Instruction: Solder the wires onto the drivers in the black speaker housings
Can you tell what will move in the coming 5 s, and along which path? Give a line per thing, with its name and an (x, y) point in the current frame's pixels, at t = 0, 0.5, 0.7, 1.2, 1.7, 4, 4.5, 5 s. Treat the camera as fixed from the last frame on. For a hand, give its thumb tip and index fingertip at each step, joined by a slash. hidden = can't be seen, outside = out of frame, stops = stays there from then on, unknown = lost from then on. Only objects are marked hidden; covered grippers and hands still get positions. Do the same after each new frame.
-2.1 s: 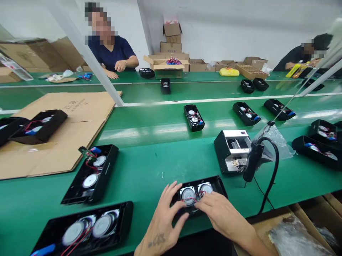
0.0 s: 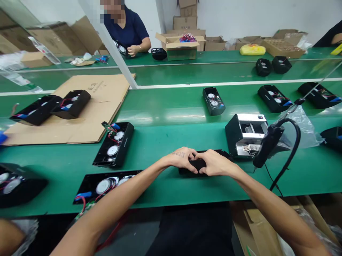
black speaker housing with two drivers: (204, 163) (206, 164) (206, 164) (206, 175) (204, 170) stops
black corded electric screwdriver: (268, 146) (268, 146) (268, 146) (268, 146) (293, 154) hidden hidden hidden
left hand: (197, 174)/(190, 167) (198, 176)/(190, 169) (198, 175)/(190, 170) (196, 189)/(194, 185) (198, 184)/(193, 181) (201, 180)/(203, 177) (201, 180)/(205, 175) (198, 182)/(198, 179)
right hand: (201, 171)/(195, 162) (198, 173)/(193, 162) (199, 173)/(192, 163) (253, 153)/(274, 143) (272, 150)/(281, 151) unknown

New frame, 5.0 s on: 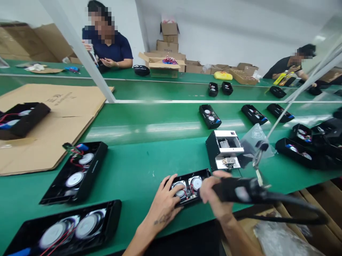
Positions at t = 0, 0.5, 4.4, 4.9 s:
black speaker housing with two drivers: (190, 188) (195, 190) (186, 120) (186, 120)
black speaker housing with two drivers: (67, 230) (67, 230) (109, 216) (184, 195)
black corded electric screwdriver: hidden (251, 150) hidden (243, 160)
left hand: (183, 204)/(182, 201) (189, 204)/(189, 199) (144, 211)/(152, 194) unknown

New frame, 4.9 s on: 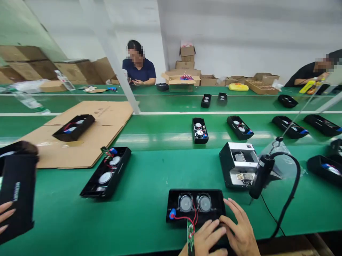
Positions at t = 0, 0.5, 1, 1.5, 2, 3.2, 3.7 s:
black speaker housing with two drivers: (196, 206) (198, 203) (198, 204) (199, 205) (198, 204) (202, 194) (200, 203)
right hand: (227, 219)/(220, 217) (203, 227)/(197, 223) (204, 213)/(197, 217) (200, 220)/(194, 222) (198, 219)/(191, 215) (193, 208)/(187, 200) (254, 174)/(260, 172)

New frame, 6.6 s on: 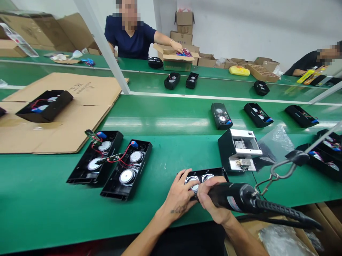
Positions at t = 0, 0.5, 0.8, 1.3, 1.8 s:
black corded electric screwdriver: hidden hidden hidden (294, 162) (294, 183)
left hand: (196, 195)/(199, 192) (197, 197)/(201, 192) (197, 196)/(201, 190) (196, 200)/(196, 198) (206, 201)/(207, 193)

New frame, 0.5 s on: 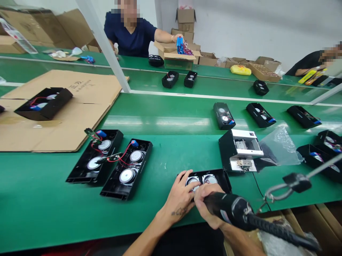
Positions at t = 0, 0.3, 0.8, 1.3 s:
black corded electric screwdriver: hidden hidden (297, 164) (297, 185)
left hand: (197, 197)/(201, 192) (197, 196)/(202, 190) (196, 200)/(197, 198) (207, 201)/(207, 194)

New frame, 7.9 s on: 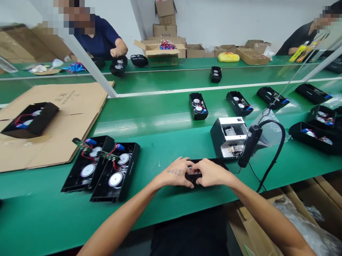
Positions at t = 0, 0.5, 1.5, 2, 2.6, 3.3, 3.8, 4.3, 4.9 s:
black speaker housing with two drivers: (202, 172) (203, 172) (197, 186) (194, 180) (194, 181) (195, 181) stops
black corded electric screwdriver: (250, 146) (250, 146) (249, 147) (287, 146) (273, 138) (274, 183) (252, 180) (255, 196) (254, 191)
left hand: (193, 188)/(191, 183) (196, 185)/(186, 182) (189, 204)/(185, 197) (190, 198)/(184, 196) (190, 198)/(184, 195) (191, 198)/(187, 195) stops
right hand: (200, 183)/(196, 182) (195, 182)/(190, 173) (240, 151)/(249, 146) (258, 139)/(269, 138) (249, 133)/(257, 135) (244, 182)/(249, 170) (224, 180)/(229, 171) (221, 189)/(226, 183) (225, 188)/(231, 180)

